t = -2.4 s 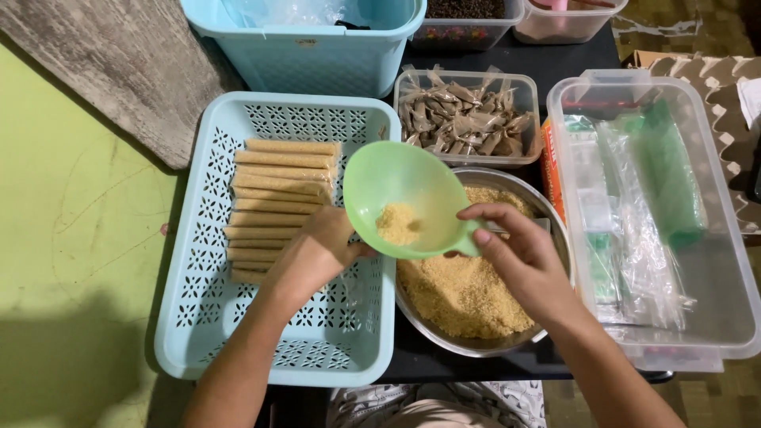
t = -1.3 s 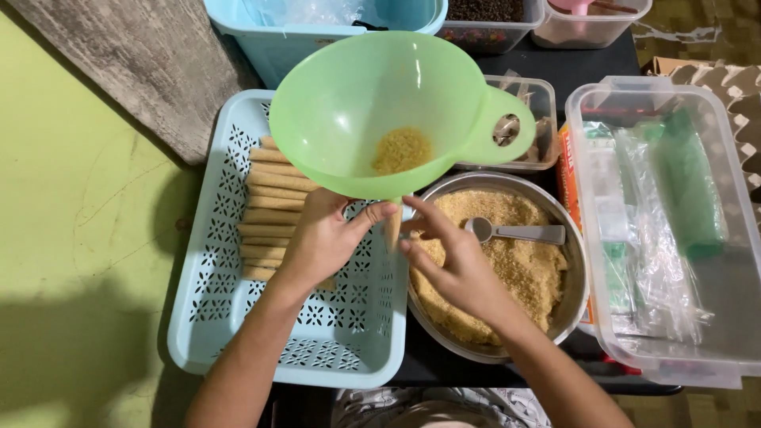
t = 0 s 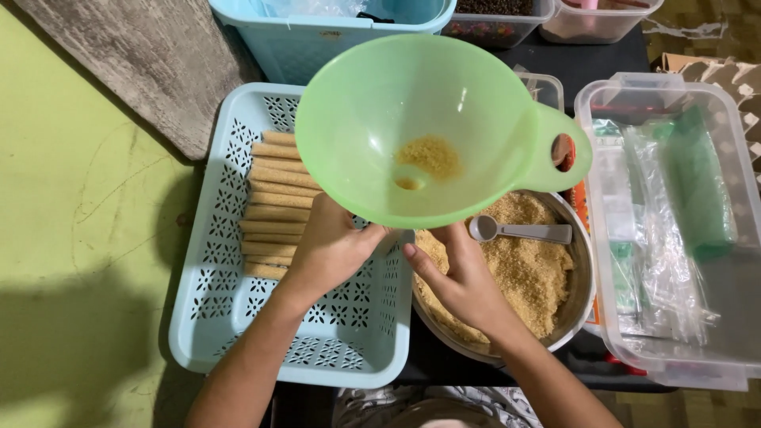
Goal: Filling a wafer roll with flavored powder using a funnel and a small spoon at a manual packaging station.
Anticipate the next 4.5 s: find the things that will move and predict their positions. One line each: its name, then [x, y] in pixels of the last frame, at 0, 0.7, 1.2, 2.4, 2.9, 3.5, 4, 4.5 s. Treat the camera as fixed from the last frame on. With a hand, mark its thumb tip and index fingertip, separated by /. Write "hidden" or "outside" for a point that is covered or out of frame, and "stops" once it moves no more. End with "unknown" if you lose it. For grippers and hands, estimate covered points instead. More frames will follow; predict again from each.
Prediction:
green plastic funnel: [419, 133] [449, 209] [416, 195] [408, 107] [406, 98] [418, 108] [417, 98] [337, 76]
powder-filled plastic tube: [391, 239] hidden hidden [387, 224] [385, 241] [390, 235] [380, 244] [375, 231]
left hand: [405, 211]/[408, 176] [389, 227]/[395, 203] [414, 230]/[420, 209] [395, 201]/[402, 181] [391, 205]/[401, 178] [400, 206]/[410, 180] [397, 209]/[399, 198] [378, 201]/[383, 182]
right hand: [408, 253]/[430, 183] [439, 254]/[439, 210] [447, 244]/[442, 207] [405, 244]/[400, 194] [408, 246]/[405, 191] [396, 268]/[387, 220] [383, 278]/[380, 251] [384, 270]/[381, 245]

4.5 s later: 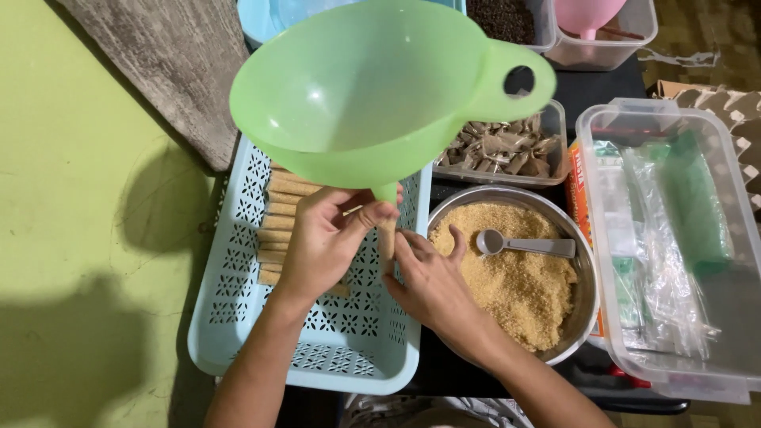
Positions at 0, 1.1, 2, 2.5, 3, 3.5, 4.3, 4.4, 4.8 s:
green plastic funnel: [366, 97] [392, 103] [450, 127] [548, 201] [521, 246] [516, 241] stops
powder-filled plastic tube: [386, 240] [386, 244] [391, 253] [395, 247] [396, 243] [399, 250] [411, 221] [409, 220] [404, 223]
left hand: [393, 210]/[398, 193] [394, 215]/[397, 192] [415, 230]/[420, 207] [417, 242]/[421, 225] [409, 228]/[410, 212] [424, 230]/[423, 220] [386, 256]/[387, 262] [380, 249]/[382, 256] [400, 253]/[403, 245]
right hand: [392, 279]/[389, 255] [391, 280]/[378, 237] [561, 204]/[613, 160] [592, 237]/[592, 225] [552, 230]/[549, 202] [403, 283]/[395, 245] [461, 217]/[436, 181] [457, 220]/[433, 184] [440, 229]/[417, 200]

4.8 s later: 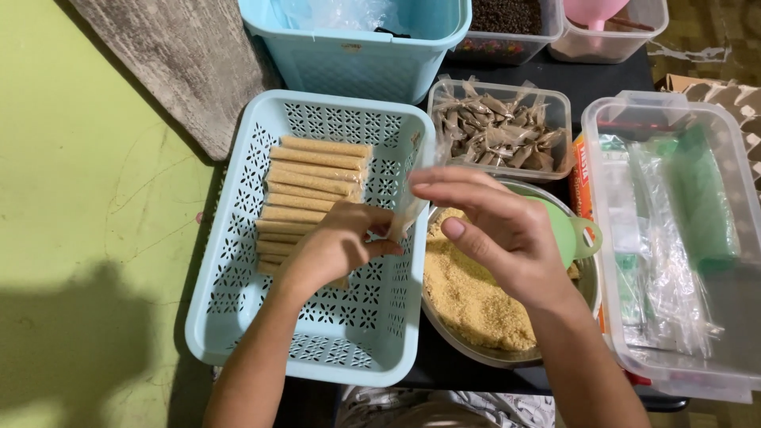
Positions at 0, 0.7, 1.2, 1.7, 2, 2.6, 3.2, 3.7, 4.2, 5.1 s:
powder-filled plastic tube: [405, 218] [398, 216] [398, 237] [400, 239] [398, 238] [402, 218] [393, 231] [399, 233] [414, 237] [400, 240]
left hand: [401, 247]/[405, 239] [346, 267]/[385, 203] [370, 277]/[387, 207] [376, 277]/[386, 209] [396, 279]/[404, 209] [400, 272]/[406, 191] [394, 268]/[398, 193] [379, 265]/[399, 198] [395, 269]/[398, 201] [392, 276]/[399, 205]
right hand: [443, 224]/[419, 194] [399, 261]/[379, 231] [399, 273]/[380, 253] [413, 257]/[398, 225] [407, 256]/[386, 237] [423, 241]/[406, 213] [399, 258]/[381, 234] [396, 268]/[386, 226] [431, 281]/[425, 231] [407, 265]/[390, 236]

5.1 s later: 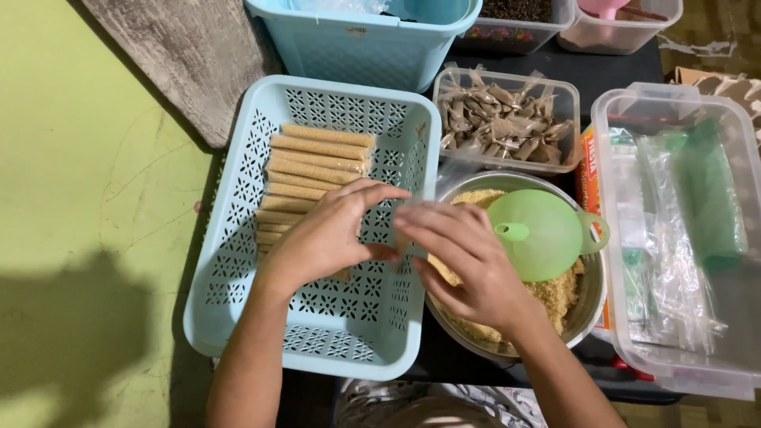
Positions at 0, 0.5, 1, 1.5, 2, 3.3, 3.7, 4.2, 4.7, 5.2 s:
powder-filled plastic tube: [405, 233] [399, 220] [414, 221] [408, 226] [409, 225] [406, 225] [402, 235] [391, 248] [430, 219] [447, 217]
left hand: [397, 270]/[405, 196] [395, 265]/[403, 196] [405, 244]/[411, 220] [379, 270]/[388, 209] [373, 269]/[389, 194] [381, 274]/[393, 202] [391, 280]/[394, 203] [384, 273]/[392, 201] [426, 246]/[439, 219] [440, 242]/[444, 213]
right hand: [412, 259]/[396, 228] [421, 237]/[400, 215] [436, 239]/[419, 207] [433, 252]/[411, 220] [411, 257]/[400, 216] [414, 266]/[392, 235] [409, 274]/[391, 235] [403, 272]/[383, 249] [446, 247]/[443, 190] [503, 227]/[502, 156]

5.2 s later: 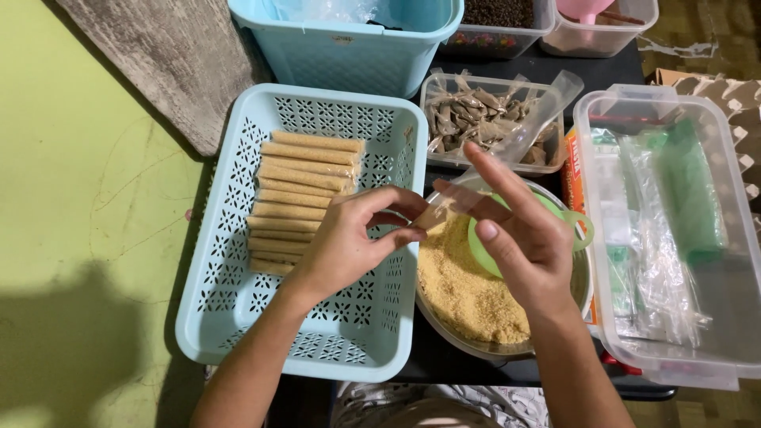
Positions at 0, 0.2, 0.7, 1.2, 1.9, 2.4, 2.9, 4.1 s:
powder-filled plastic tube: [430, 218] [434, 219] [409, 200] [412, 197] [406, 197] [398, 194] [395, 191] [375, 172]
left hand: [425, 243]/[429, 214] [423, 235]/[429, 207] [413, 205]/[407, 181] [417, 204]/[410, 179] [407, 199]/[399, 176] [399, 189]/[387, 167] [390, 182]/[374, 158] [372, 175]/[359, 148]
right hand: [483, 226]/[480, 157] [473, 207]/[466, 152] [425, 230]/[414, 190] [405, 235]/[413, 181] [411, 238]/[407, 206] [421, 238]/[409, 216] [423, 241]/[416, 209] [408, 216]/[401, 175]

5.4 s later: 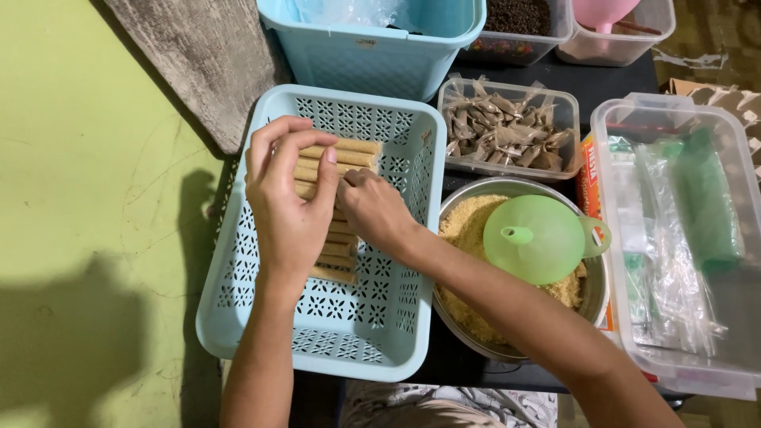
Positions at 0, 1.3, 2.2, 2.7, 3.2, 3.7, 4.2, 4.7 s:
empty clear plastic sleeve: hidden hidden hidden hidden [629, 212] [605, 192] [499, 239] [494, 220]
left hand: [329, 149]/[331, 143] [451, 219]/[467, 206] [491, 253]/[499, 201] [483, 250]/[498, 210] [488, 255]/[501, 217] [496, 235]/[502, 224] [482, 247]/[497, 227] [451, 236]/[466, 206]
right hand: [345, 196]/[342, 191] [552, 243]/[546, 238] [614, 206]/[631, 215] [606, 212]/[614, 212] [613, 202]/[620, 197] [650, 180]/[647, 174] [521, 234]/[513, 232] [489, 258]/[492, 202]

